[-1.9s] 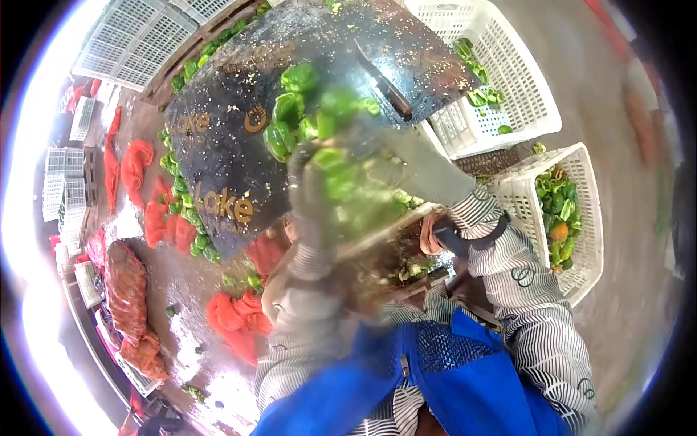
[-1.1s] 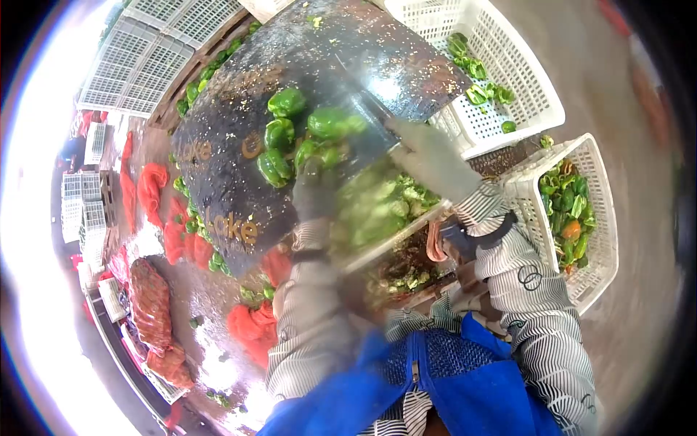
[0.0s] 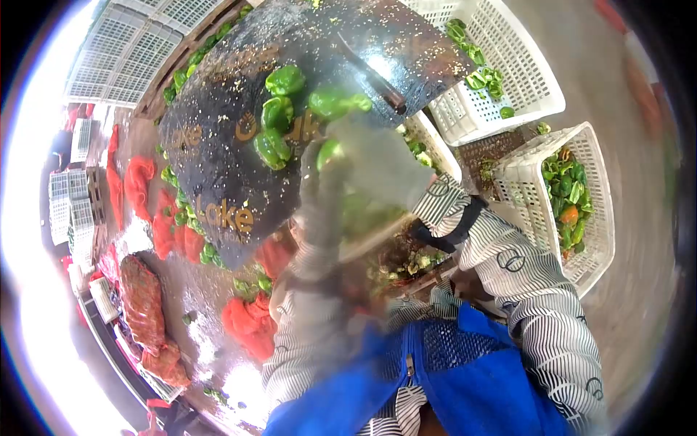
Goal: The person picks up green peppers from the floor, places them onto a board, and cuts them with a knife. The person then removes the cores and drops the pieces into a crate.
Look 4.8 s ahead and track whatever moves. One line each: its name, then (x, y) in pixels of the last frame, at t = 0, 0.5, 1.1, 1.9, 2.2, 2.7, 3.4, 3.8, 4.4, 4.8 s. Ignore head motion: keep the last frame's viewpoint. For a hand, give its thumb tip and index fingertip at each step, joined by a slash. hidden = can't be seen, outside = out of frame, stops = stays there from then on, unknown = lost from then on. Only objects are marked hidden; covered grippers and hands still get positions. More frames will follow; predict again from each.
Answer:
green bell pepper: (331, 155) (296, 151) (309, 149) (311, 163) (298, 187) (310, 166) (308, 156) (298, 159) (388, 147) (500, 72)
left hand: (334, 160)/(322, 137) (280, 158)/(289, 143) (312, 158)/(292, 137) (286, 156)/(283, 142) (283, 163)/(279, 141) (294, 160)/(276, 148) (276, 152)/(254, 141) (274, 151)/(263, 139) (419, 157)/(395, 104) (346, 97)/(314, 70)
right hand: (346, 155)/(339, 129) (349, 141)/(339, 118) (323, 175)/(318, 140) (348, 186)/(335, 179) (336, 186)/(321, 167) (331, 196)/(310, 161) (331, 196)/(318, 163) (342, 196)/(320, 166) (416, 144)/(403, 126) (514, 67)/(528, 46)

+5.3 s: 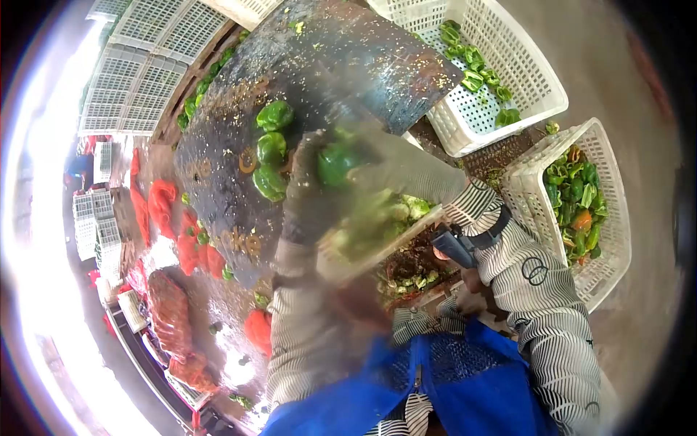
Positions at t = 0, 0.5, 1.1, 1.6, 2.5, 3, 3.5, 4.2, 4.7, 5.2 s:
green bell pepper: (341, 163) (325, 187) (298, 198) (238, 214) (287, 227) (259, 201) (413, 78) hidden hidden hidden
green pepper half with stem: hidden hidden (316, 181) (315, 137) (310, 132) (310, 132) (310, 132) (345, 161) (326, 174) (322, 189)
left hand: (346, 181)/(318, 133) (328, 216)/(296, 170) (294, 222)/(246, 204) (203, 237)/(220, 200) (277, 224)/(280, 193) (255, 206)/(245, 194) (290, 164)/(292, 144) (324, 181)/(320, 164) (303, 200)/(308, 181) (325, 226)/(323, 212)
right hand: (356, 169)/(340, 125) (319, 198)/(301, 168) (300, 183)/(292, 178) (321, 164)/(309, 144) (282, 255)/(265, 234) (299, 231)/(298, 203) (399, 110)/(406, 92) (361, 152)/(353, 127) (314, 146)/(304, 161) (298, 172)/(299, 179)

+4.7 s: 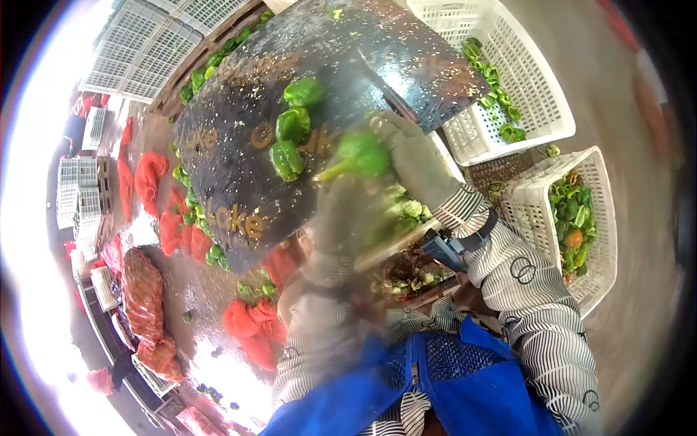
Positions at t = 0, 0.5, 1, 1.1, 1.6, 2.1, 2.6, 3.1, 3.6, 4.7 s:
green pepper half with stem: (363, 155) (351, 172) (349, 184) (355, 184) (362, 185) (365, 185) (381, 182) (407, 145) (460, 106) (495, 131)
green bell pepper: (286, 159) (286, 159) (286, 159) (286, 159) (286, 159) (286, 159) (286, 159) (286, 159) (286, 159) (323, 151)
left hand: (351, 172)/(356, 154) (362, 206)/(360, 191) (341, 207)/(350, 209) (365, 215)/(365, 195) (346, 226)/(363, 191) (354, 204)/(366, 182) (375, 198)/(353, 181) (392, 185)/(389, 153) (365, 162)/(356, 139) (315, 163)/(292, 136)
right hand: (378, 117)/(358, 132) (348, 143)/(346, 151) (339, 143)/(334, 154) (345, 142)/(342, 153) (335, 173)/(333, 161) (347, 147)/(339, 155) (357, 139)/(359, 138) (387, 141)/(381, 129) (469, 67)/(462, 67) (350, 134)/(341, 112)

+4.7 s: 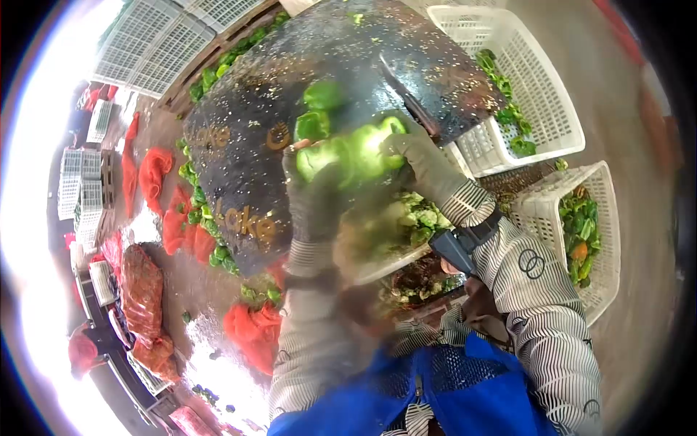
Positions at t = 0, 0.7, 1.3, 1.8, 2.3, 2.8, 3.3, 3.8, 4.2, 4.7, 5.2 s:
green bell pepper: (346, 156) (337, 166) (373, 185) (367, 184) (354, 175) (365, 173) (395, 151) (518, 114) (518, 144) (518, 144) hidden
green pepper half: (377, 146) (396, 134) (396, 134) (396, 134) (396, 134) (396, 134) (396, 134) (396, 134) (403, 129) (416, 145) (382, 139)
left hand: (343, 167)/(321, 138) (339, 173)/(317, 148) (388, 196)/(358, 143) (378, 182)/(367, 153) (344, 165)/(355, 150) (372, 180)/(367, 156) (383, 171)/(365, 138) (375, 149)/(365, 132) (402, 156)/(399, 128) (403, 176)/(405, 156) (394, 179)/(394, 157)
right hand: (382, 141)/(372, 118) (331, 164)/(322, 147) (368, 207)/(347, 177) (365, 189)/(356, 168) (360, 195)/(349, 176) (389, 201)/(372, 177) (391, 168)/(382, 152) (536, 97)/(549, 89) (471, 121)/(472, 106) (430, 143)/(418, 120) (400, 146)/(399, 122)

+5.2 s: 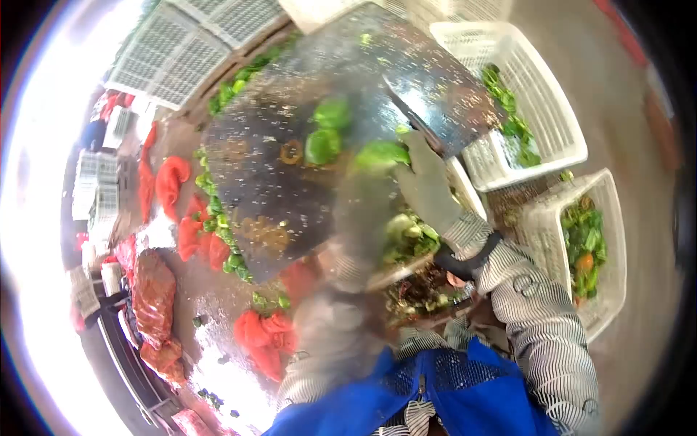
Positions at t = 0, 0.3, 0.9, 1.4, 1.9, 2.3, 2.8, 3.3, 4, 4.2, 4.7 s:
green pepper half: (381, 156) (362, 164) (365, 188) (394, 167) (523, 125) hidden hidden hidden hidden hidden hidden
left hand: (392, 191)/(391, 172) (363, 183)/(363, 163) (373, 188)/(379, 175) (407, 205)/(412, 174) (398, 190)/(393, 151) (391, 182)/(402, 152) (382, 195)/(384, 162) (384, 196)/(396, 170) (392, 198)/(398, 174) (385, 199)/(398, 178) (378, 194)/(373, 163)
right hand: (398, 161)/(398, 140) (382, 171)/(374, 147) (391, 194)/(355, 162) (404, 173)/(392, 157) (449, 137)/(446, 111) (411, 176)/(407, 165) (403, 201)/(393, 175) (403, 178)/(405, 182) (406, 200)/(391, 176) (404, 196)/(389, 178) (389, 182)/(388, 174)

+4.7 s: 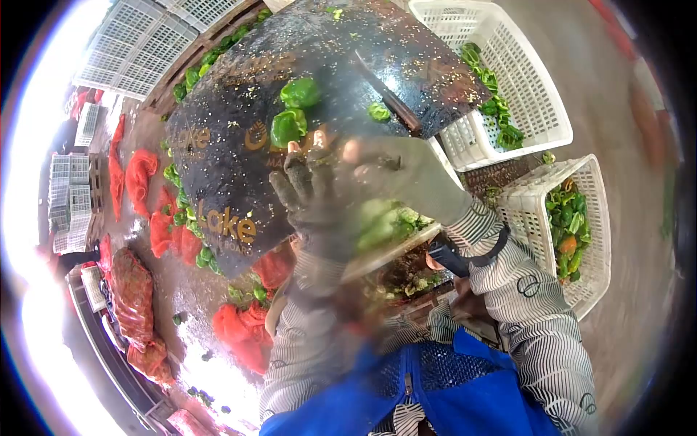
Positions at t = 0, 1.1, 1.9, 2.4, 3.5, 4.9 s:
green bell pepper: (289, 128) (289, 128) (289, 128) (289, 128) (319, 182) (317, 196)
left hand: (349, 181)/(342, 146) (396, 204)/(378, 151) (401, 219)/(398, 177) (292, 128)/(267, 104) (293, 171)/(326, 160) (296, 172)/(301, 158)
right hand: (361, 168)/(359, 159) (397, 146)/(388, 136) (376, 153)/(372, 155) (403, 138)/(398, 130) (344, 193)/(327, 171) (359, 181)/(359, 156)

